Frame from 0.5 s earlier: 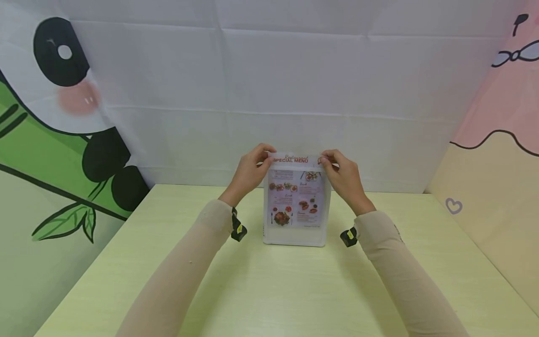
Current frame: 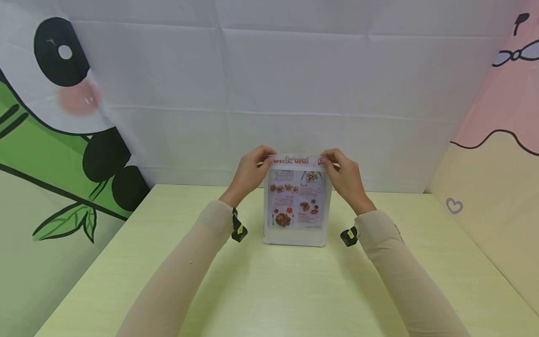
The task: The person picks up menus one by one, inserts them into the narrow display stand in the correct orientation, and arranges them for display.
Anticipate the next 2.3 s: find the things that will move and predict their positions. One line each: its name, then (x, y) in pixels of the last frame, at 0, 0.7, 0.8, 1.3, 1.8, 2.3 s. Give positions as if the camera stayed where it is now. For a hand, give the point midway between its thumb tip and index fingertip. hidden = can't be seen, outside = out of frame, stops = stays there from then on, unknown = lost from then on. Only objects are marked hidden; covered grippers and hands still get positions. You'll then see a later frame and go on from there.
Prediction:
printed special menu sheet: (296, 193) (297, 194) (297, 197) (295, 199) (295, 204) (296, 205)
right hand: (313, 159) (314, 162) (313, 163) (316, 165) (316, 169) (316, 171)

